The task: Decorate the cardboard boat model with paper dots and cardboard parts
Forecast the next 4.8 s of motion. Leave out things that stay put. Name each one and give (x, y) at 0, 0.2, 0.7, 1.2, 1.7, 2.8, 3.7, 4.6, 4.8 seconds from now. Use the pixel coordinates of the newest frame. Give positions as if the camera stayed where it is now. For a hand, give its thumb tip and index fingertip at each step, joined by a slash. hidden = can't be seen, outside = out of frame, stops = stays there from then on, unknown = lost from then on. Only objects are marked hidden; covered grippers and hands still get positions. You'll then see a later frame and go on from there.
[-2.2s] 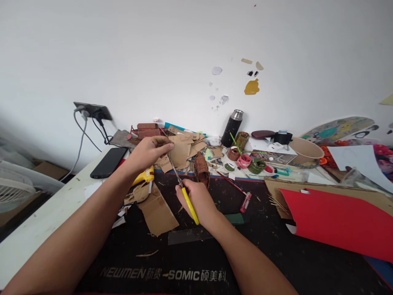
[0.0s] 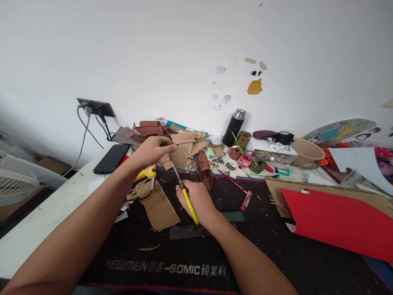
right hand: (177, 188)/(179, 196) (177, 187)/(179, 196) (167, 191)/(173, 196) (167, 189)/(172, 193) (166, 188)/(172, 191) (168, 187)/(180, 197) (167, 189)/(180, 198) (166, 187)/(178, 196) (164, 194)/(175, 194)

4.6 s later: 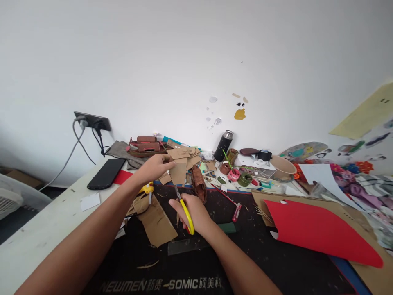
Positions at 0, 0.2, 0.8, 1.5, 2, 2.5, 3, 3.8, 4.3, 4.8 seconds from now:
yellow and red scissors: (182, 202) (177, 204) (170, 222) stops
small cardboard piece: (178, 171) (179, 172) (185, 183) (197, 183) stops
left hand: (178, 163)/(172, 168) (177, 164)/(172, 168) (186, 173)/(177, 178) (197, 177)/(192, 181) (197, 181)/(192, 183) (198, 181)/(194, 182) (199, 182)/(195, 183) stops
right hand: (165, 201)/(176, 210) (163, 208)/(173, 208) (198, 179)/(196, 183) (202, 180)/(202, 181) (205, 179)/(204, 181) (207, 180)/(207, 182) (206, 183)/(207, 185) stops

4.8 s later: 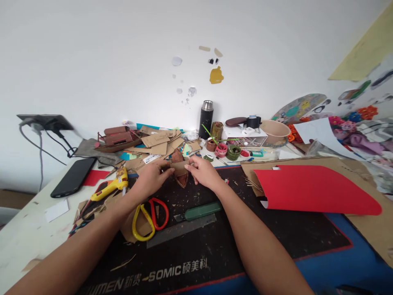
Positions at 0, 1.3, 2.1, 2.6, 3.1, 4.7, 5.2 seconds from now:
left hand: (174, 168)/(173, 169) (168, 167)/(167, 169) (179, 181)/(180, 182) (177, 180)/(178, 183) (175, 181)/(172, 188) unknown

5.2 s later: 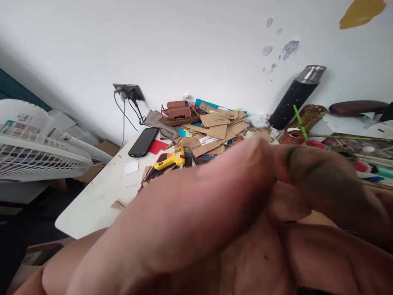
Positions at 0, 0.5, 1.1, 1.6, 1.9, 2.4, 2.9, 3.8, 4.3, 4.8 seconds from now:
small cardboard piece: hidden hidden (239, 160) (239, 163) (238, 153) (239, 137) (243, 145) (238, 138) (239, 142) (249, 150)
brown cardboard boat model: (238, 151) (238, 151) (238, 151) (238, 151) (238, 151) (244, 141) (251, 147) (249, 144) (236, 138) (237, 143)

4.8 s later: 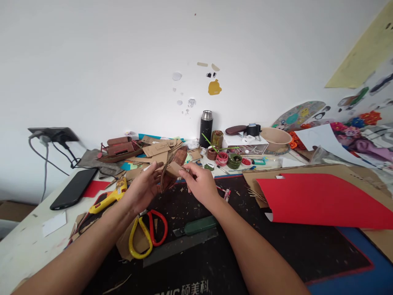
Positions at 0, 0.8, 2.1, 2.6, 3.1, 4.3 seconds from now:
small cardboard piece: (175, 170) (172, 172) (186, 158) (187, 158) stops
brown cardboard boat model: (172, 166) (169, 165) (153, 162) (157, 164) (166, 173) (176, 181)
left hand: (162, 162)/(169, 163) (164, 163)/(172, 165) (145, 160)/(156, 156) (151, 163)/(162, 161) (163, 170)/(172, 166) (170, 181)/(169, 181)
right hand: (180, 171)/(178, 173) (175, 175)/(175, 174) (189, 162)/(193, 168) (190, 160)/(194, 166) (192, 159)/(195, 164) (193, 159)/(195, 162)

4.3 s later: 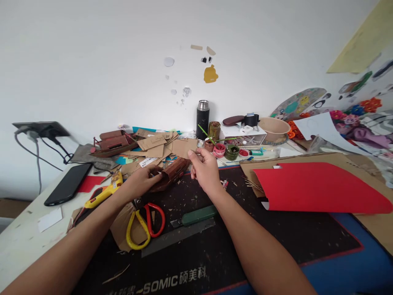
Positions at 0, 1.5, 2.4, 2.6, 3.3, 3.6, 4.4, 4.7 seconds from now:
small cardboard piece: (184, 148) (178, 154) (171, 160) (167, 164) (163, 160) (164, 160) (164, 169) (148, 152)
brown cardboard boat model: (171, 174) (162, 174) stops
left hand: (166, 174)/(165, 174) (159, 172)/(161, 163) (154, 156)/(157, 160) (158, 159)/(157, 168) (158, 159)/(152, 170) (160, 161)/(156, 168) (164, 167)/(159, 173) (150, 152)/(150, 158)
right hand: (188, 150)/(191, 154) (181, 156)/(185, 162) (178, 162)/(181, 167) (174, 165)/(176, 170) (177, 161)/(178, 168) (175, 161)/(178, 167) (172, 167)/(173, 173) (179, 160)/(179, 165)

